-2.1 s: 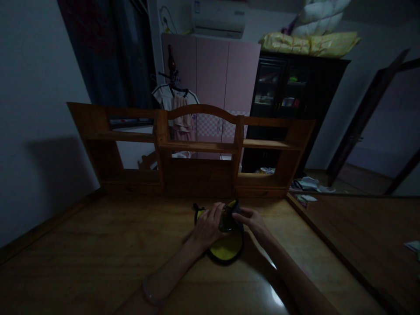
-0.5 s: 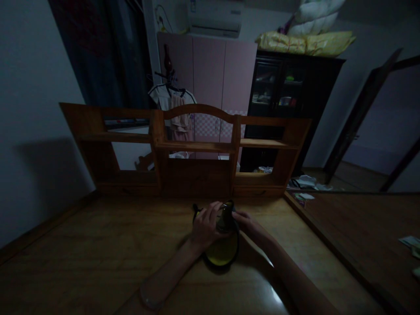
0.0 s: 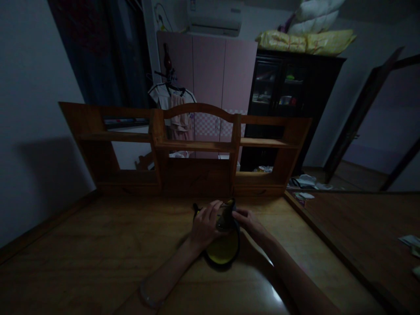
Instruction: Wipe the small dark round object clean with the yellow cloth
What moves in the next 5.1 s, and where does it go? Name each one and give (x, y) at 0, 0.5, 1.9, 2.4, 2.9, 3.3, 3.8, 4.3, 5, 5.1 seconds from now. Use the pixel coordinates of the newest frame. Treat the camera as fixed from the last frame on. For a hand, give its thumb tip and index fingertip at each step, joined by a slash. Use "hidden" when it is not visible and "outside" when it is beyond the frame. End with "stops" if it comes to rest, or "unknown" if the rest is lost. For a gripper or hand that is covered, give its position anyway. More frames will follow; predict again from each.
left hand: (230, 228)/(223, 203) (231, 229)/(222, 203) (229, 224)/(222, 201) (227, 224)/(224, 202) (229, 235)/(231, 205) (230, 238)/(232, 209) (229, 232)/(229, 205) (226, 226)/(224, 203) (223, 228)/(227, 204) (225, 229)/(227, 205)
right hand: (234, 214)/(228, 212) (234, 213)/(228, 212) (234, 212)/(227, 218) (233, 215)/(227, 211) (233, 214)/(229, 212) (231, 218)/(227, 211) (233, 214)/(233, 203) (231, 212)/(229, 212) (230, 214)/(226, 207) (230, 214)/(227, 206)

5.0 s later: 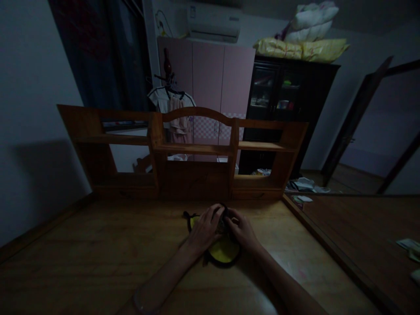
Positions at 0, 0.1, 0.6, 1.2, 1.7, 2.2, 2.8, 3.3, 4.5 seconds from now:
left hand: (222, 232)/(225, 208) (223, 233)/(226, 209) (224, 228)/(221, 206) (225, 230)/(223, 208) (225, 229)/(229, 213) (223, 228)/(229, 213) (218, 223)/(224, 208) (219, 223)/(222, 206) (225, 229)/(226, 209)
right hand: (228, 218)/(224, 210) (228, 218)/(225, 210) (236, 209)/(231, 208) (229, 215)/(228, 217) (229, 227)/(225, 222) (230, 228)/(225, 219) (229, 217)/(228, 209) (229, 218)/(230, 217) (229, 217)/(228, 214)

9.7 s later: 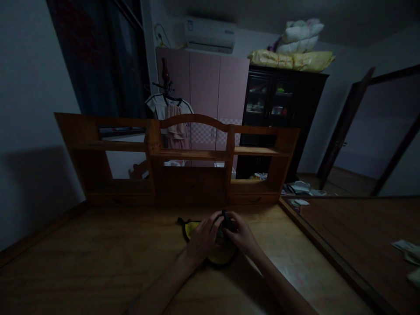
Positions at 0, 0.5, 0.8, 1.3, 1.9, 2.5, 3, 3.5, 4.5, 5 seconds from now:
right hand: (226, 230)/(224, 216) (226, 230)/(224, 213) (226, 229)/(224, 214) (226, 228)/(223, 215) (232, 218)/(225, 218) (228, 224)/(225, 220) (228, 224)/(228, 221) (231, 225)/(226, 215) (227, 223)/(226, 219) (227, 224)/(226, 219)

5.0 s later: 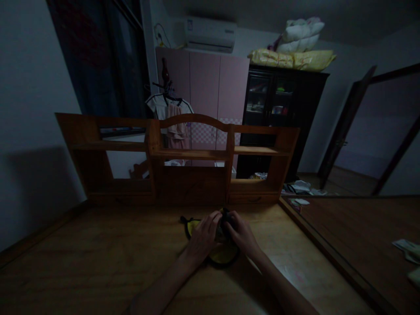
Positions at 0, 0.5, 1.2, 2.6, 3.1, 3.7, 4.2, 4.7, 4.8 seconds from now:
yellow cloth with dark trim: (222, 248) (222, 248) (226, 245) (221, 244) (226, 241) (227, 234) (223, 244) stops

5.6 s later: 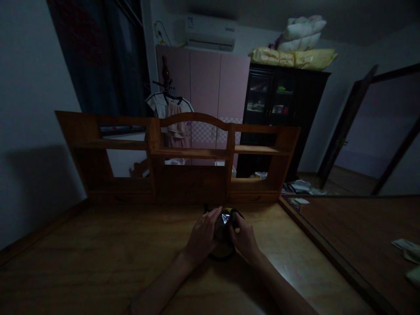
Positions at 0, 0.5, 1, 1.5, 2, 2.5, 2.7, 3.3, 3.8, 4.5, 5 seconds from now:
yellow cloth with dark trim: (223, 244) (223, 244) (223, 244) (224, 244) (226, 242) (228, 236) (228, 238) (223, 245) stops

